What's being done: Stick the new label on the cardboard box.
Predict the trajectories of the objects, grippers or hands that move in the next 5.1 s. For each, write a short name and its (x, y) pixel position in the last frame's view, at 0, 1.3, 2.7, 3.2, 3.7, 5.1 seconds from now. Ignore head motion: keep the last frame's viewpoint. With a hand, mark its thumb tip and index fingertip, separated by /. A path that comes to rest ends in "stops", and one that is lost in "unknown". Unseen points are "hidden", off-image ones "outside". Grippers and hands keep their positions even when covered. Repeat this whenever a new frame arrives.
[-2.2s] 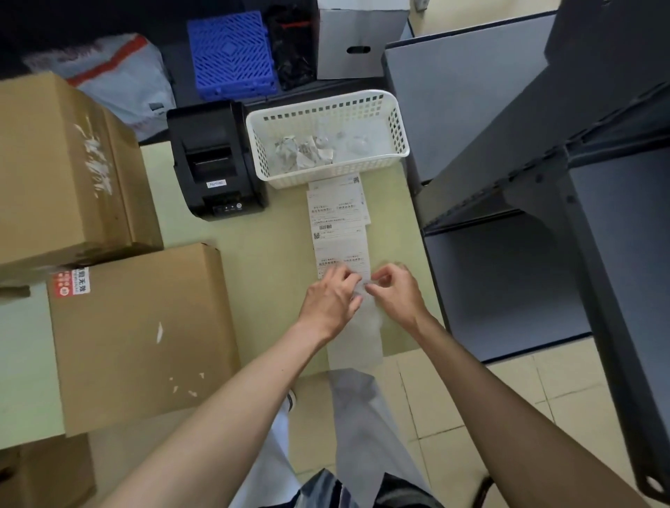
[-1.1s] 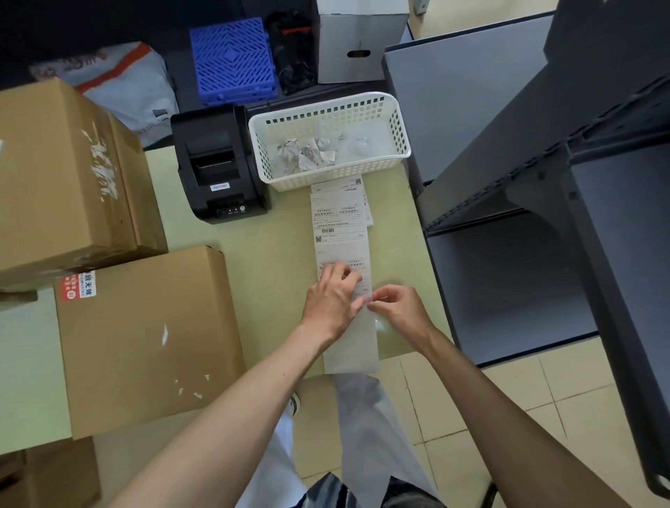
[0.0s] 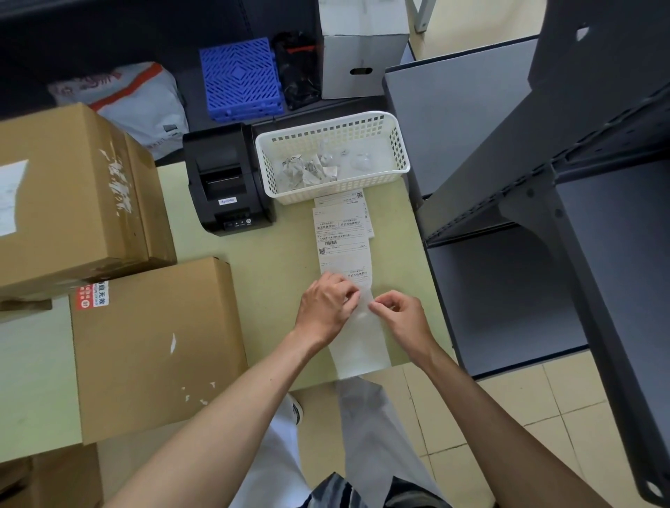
white square shipping label: (345, 264) (256, 210) (120, 202) (21, 308) (71, 366) (126, 362)
left hand: (356, 291)/(353, 297) (251, 225)/(252, 235) (77, 219)/(81, 220) (2, 308)/(6, 315) (69, 353)/(65, 358) (109, 358)/(105, 354)
right hand: (370, 304)/(372, 307) (382, 293)/(394, 290) (177, 195)/(173, 193) (69, 294)/(82, 301) (131, 354)/(127, 367) (183, 342)/(188, 336)

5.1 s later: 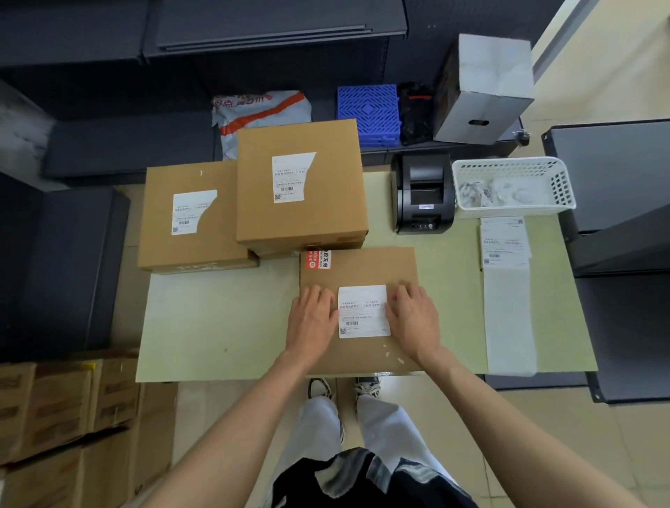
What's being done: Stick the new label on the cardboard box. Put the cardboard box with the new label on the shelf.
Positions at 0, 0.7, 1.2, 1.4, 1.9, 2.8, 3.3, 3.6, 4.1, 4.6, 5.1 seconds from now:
white square shipping label: (363, 311) (363, 311) (362, 307) (364, 309) (363, 314) (363, 314) (363, 314) (363, 314) (363, 314) (358, 320) (193, 405)
cardboard box with red sticker: (360, 310) (360, 310) (360, 310) (360, 310) (360, 310) (360, 310) (360, 310) (360, 310) (360, 310) (356, 315) (209, 378)
left hand: (333, 308)/(332, 304) (326, 317)/(343, 285) (334, 347)/(360, 314) (339, 365)/(364, 329) (316, 375)/(339, 338) (327, 318)/(338, 286) (333, 332)/(341, 302) (326, 357)/(338, 326) (318, 314)/(288, 294) (312, 316)/(298, 302) (138, 423)/(130, 405)
right hand: (393, 308)/(398, 304) (391, 316)/(384, 296) (391, 349)/(378, 322) (385, 364)/(373, 337) (408, 353)/(401, 337) (394, 327)/(386, 289) (393, 338)/(388, 303) (403, 351)/(393, 330) (397, 315)/(424, 299) (393, 322)/(401, 308) (253, 364)/(263, 338)

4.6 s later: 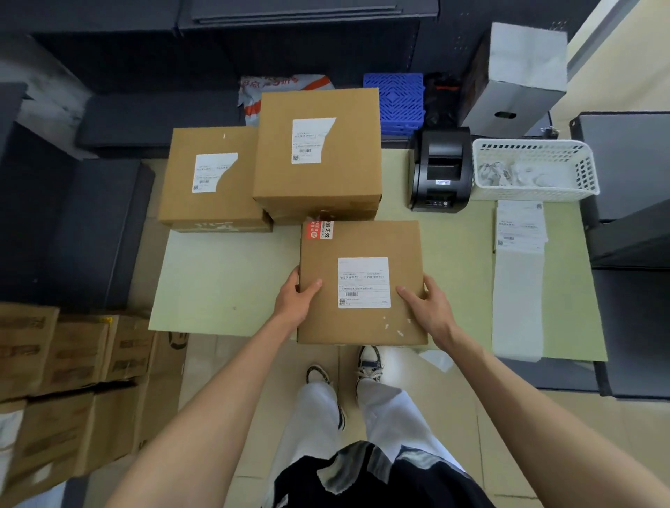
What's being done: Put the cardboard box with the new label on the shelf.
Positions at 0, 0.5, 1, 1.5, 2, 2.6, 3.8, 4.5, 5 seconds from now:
white square shipping label: (364, 283) (200, 329) outside hidden hidden hidden outside hidden hidden
cardboard box with red sticker: (362, 282) (209, 321) outside hidden hidden hidden outside outside outside
left hand: (319, 278)/(307, 265) (147, 345)/(141, 331) outside outside outside unknown
right hand: (399, 289)/(408, 278) (258, 302)/(270, 282) outside outside outside unknown

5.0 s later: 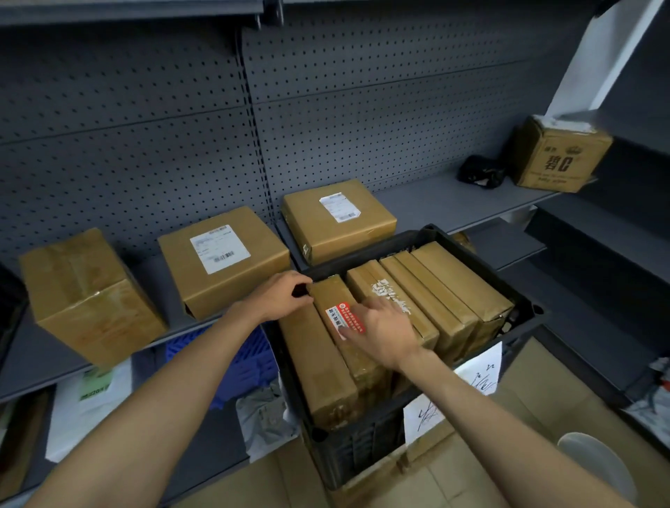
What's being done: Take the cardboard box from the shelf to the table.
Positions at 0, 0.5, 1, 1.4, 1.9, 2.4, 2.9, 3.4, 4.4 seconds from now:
cardboard box with red sticker: (317, 361) (328, 394) hidden hidden hidden hidden hidden hidden hidden
left hand: (314, 300)/(312, 282) (523, 267)/(520, 242) outside outside outside outside outside outside outside
right hand: (340, 329)/(352, 313) (570, 290)/(585, 288) outside unknown

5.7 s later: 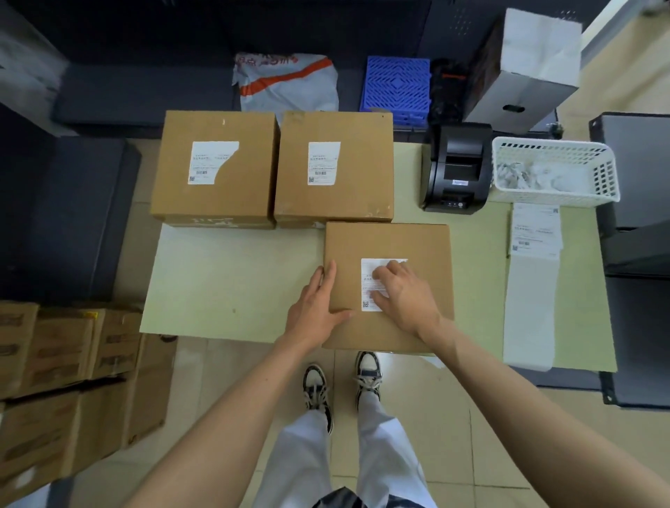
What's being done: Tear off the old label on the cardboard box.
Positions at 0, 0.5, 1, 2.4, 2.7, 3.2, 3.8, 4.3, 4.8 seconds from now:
right hand: (375, 289)/(379, 276) (367, 261)/(362, 251) (372, 264)/(367, 257) (367, 254)/(365, 259) stops

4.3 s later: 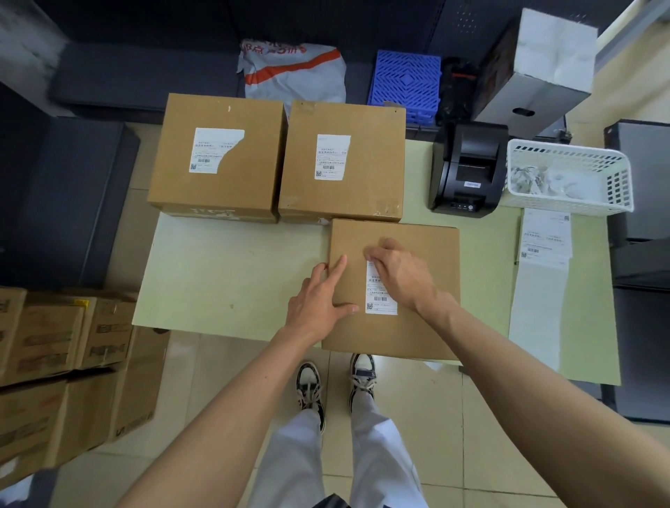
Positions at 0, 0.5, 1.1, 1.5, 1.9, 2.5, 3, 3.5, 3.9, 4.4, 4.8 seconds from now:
right hand: (375, 255)/(372, 259) (376, 255)/(370, 259) (375, 255)/(370, 261) (378, 291)/(382, 285) (369, 313)/(381, 314) stops

